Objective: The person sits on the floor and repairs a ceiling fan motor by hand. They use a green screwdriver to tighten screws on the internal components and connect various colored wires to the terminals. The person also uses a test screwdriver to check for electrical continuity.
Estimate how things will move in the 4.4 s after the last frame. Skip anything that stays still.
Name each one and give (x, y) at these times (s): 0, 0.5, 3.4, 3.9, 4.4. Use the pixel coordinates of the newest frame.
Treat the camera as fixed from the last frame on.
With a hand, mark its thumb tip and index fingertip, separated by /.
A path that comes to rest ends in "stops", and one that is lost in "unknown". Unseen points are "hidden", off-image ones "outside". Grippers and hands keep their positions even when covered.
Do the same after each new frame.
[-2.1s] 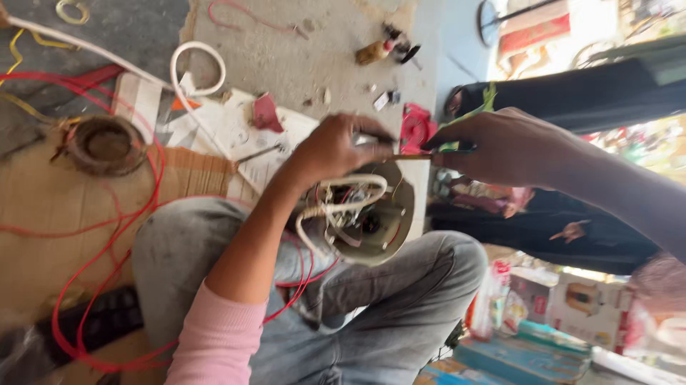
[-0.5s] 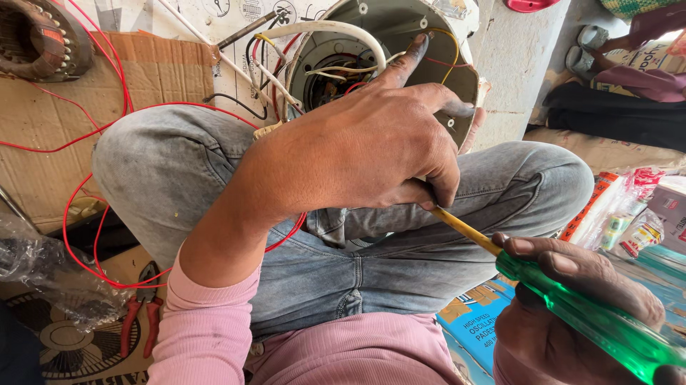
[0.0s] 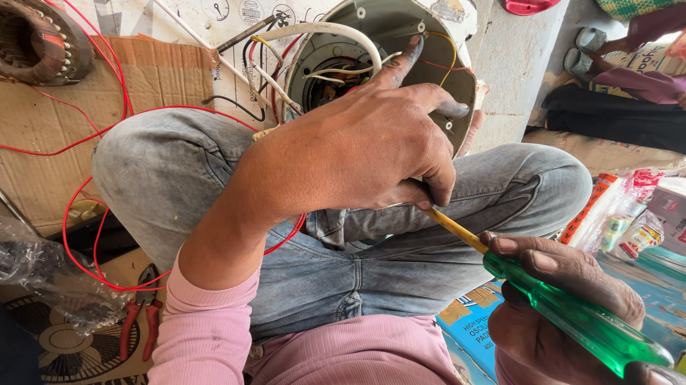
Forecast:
green-handled screwdriver with yellow shaft: (509, 267) (502, 276) (551, 290) (579, 311) (571, 339)
right hand: (521, 269)/(535, 262) (492, 295)/(522, 263) (474, 299)/(509, 302) (480, 306)/(529, 310) (485, 293)/(523, 295)

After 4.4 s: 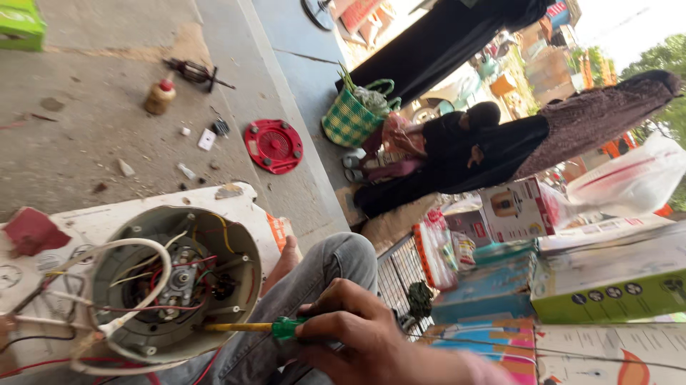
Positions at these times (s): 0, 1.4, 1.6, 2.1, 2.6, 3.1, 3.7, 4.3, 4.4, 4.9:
green-handled screwdriver with yellow shaft: (275, 328) (248, 321) (246, 315) (276, 305) (275, 205) (171, 187) (138, 162) (138, 162) (138, 162) hidden
round metal motor housing with wiring: hidden (161, 298) (159, 296) (162, 290) (188, 279) (181, 276) (172, 255) (168, 228) stops
right hand: (293, 349)/(299, 331) (293, 332)/(268, 316) (297, 323)/(277, 310) (324, 324)/(297, 303) (294, 220)/(284, 207) (204, 219)/(181, 200) (227, 243)/(220, 220) (241, 186)/(241, 182) (237, 188)/(241, 183) (198, 240)/(189, 210)

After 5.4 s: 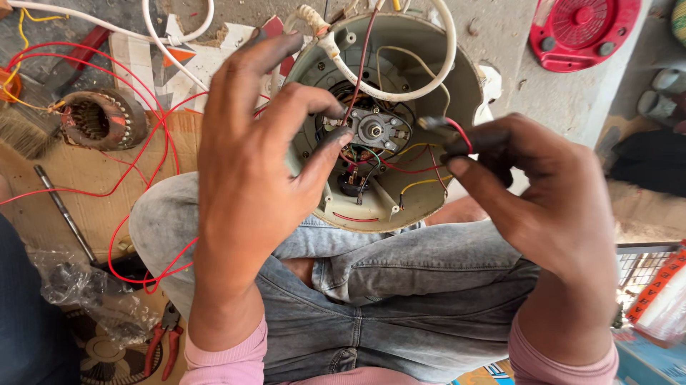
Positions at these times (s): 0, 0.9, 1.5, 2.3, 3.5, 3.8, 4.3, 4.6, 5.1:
round metal motor housing with wiring: (384, 123) (372, 114) (406, 166) (417, 179) (379, 133) (380, 132) (380, 121) (377, 119) (363, 121)
short red motor wire: (452, 128) (464, 224) hidden hidden (467, 182) (460, 192) (396, 176) hidden hidden
left hand: (343, 135)/(319, 102) (315, 139)/(276, 42) (366, 221)/(364, 179) (370, 216)/(373, 155) (296, 133)/(285, 44) (294, 135)/(281, 44) (303, 143)/(286, 49) (313, 154)/(299, 62) (311, 156)/(295, 70)
right hand: (453, 161)/(458, 140) (522, 184)/(523, 172) (510, 239)/(519, 231) (494, 241)/(514, 238) (552, 158)/(558, 160) (553, 170)/(553, 165) (406, 209)/(394, 183) (394, 203)/(371, 179) (397, 201)/(375, 176)

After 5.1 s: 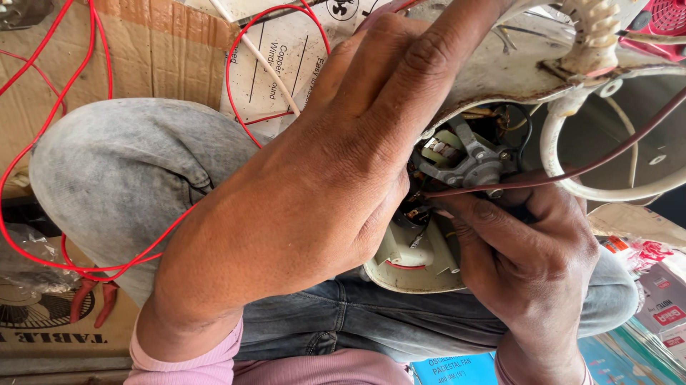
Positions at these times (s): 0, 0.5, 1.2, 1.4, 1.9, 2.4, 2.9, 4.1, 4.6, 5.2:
round metal motor housing with wiring: (514, 144) (517, 150) (511, 148) (511, 148) (523, 170) (506, 180) (509, 179) (515, 162) (525, 163) (547, 173)
short yellow motor wire: (490, 241) (490, 241) (490, 241) (490, 241) (490, 241) (490, 241) (490, 241) (490, 241) (485, 230) (673, 307)
left hand: (382, 154)/(452, 15) (384, 157)/(454, 38) (392, 156)/(460, 54) (395, 156)/(462, 54) (395, 135)/(458, 24) (390, 128)/outside (394, 127)/outside (392, 113)/outside (399, 120)/outside (402, 131)/outside
right hand: (458, 221)/(447, 189) (459, 222)/(443, 187) (472, 230)/(454, 184) (463, 225)/(443, 188) (440, 214)/(429, 188) (561, 231)/(590, 225) (597, 231)/(627, 229) (599, 184)/(619, 159) (536, 255)/(559, 228) (605, 294)/(643, 257)

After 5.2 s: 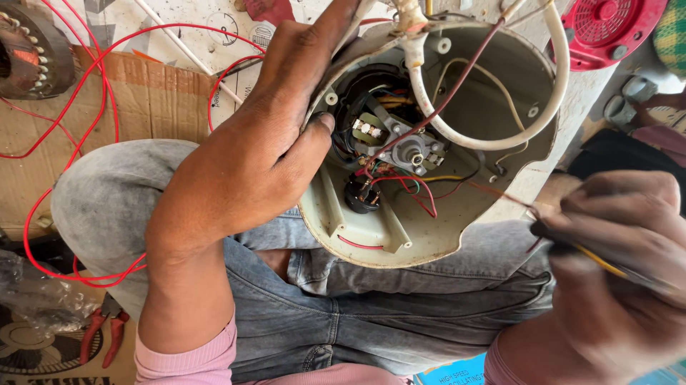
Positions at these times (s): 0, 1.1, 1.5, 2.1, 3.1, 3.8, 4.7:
round metal motor housing with wiring: (423, 141) (421, 142) (419, 142) (421, 142) (414, 138) (432, 139) (409, 113)
short yellow motor wire: (590, 255) (539, 199) (527, 197) (526, 222) (541, 180) (549, 224) hidden
left hand: (321, 128)/(341, 7) (312, 123)/outside (312, 120)/(326, 7) (308, 122)/outside (338, 111)/(328, 75) (403, 168)/(403, 154) (350, 65)/(327, 17)
right hand: (518, 245)/(535, 206) (614, 205)/(604, 203) (575, 198)/(580, 190) (489, 241)/(499, 207) (581, 183)/(620, 177) (501, 166)/(533, 136) (417, 199)/(431, 187)

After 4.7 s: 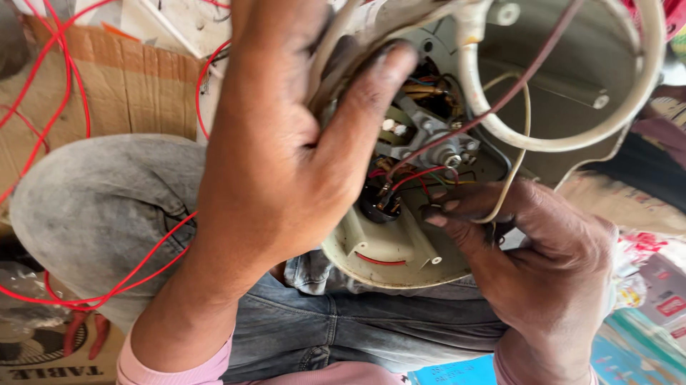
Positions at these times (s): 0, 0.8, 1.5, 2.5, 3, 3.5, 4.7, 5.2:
round metal motor housing with wiring: (461, 134) (456, 143) (465, 146) (485, 166) (477, 157) (472, 159) (471, 175) (462, 164)
short yellow motor wire: hidden (461, 243) hidden hidden hidden hidden (519, 246) hidden
left hand: (387, 67)/(363, 3) (396, 59)/(371, 41) (393, 65)/(370, 36) (403, 55)/outside (399, 58)/(369, 19) (391, 69)/(362, 40) (416, 70)/(380, 12) (401, 78)/(385, 38)
right hand: (443, 217)/(462, 205) (427, 201)/(467, 201) (434, 222)/(409, 192) (448, 222)/(420, 204) (453, 218)/(428, 198) (441, 218)/(413, 199) (521, 295)/(518, 276) (447, 215)/(417, 202)

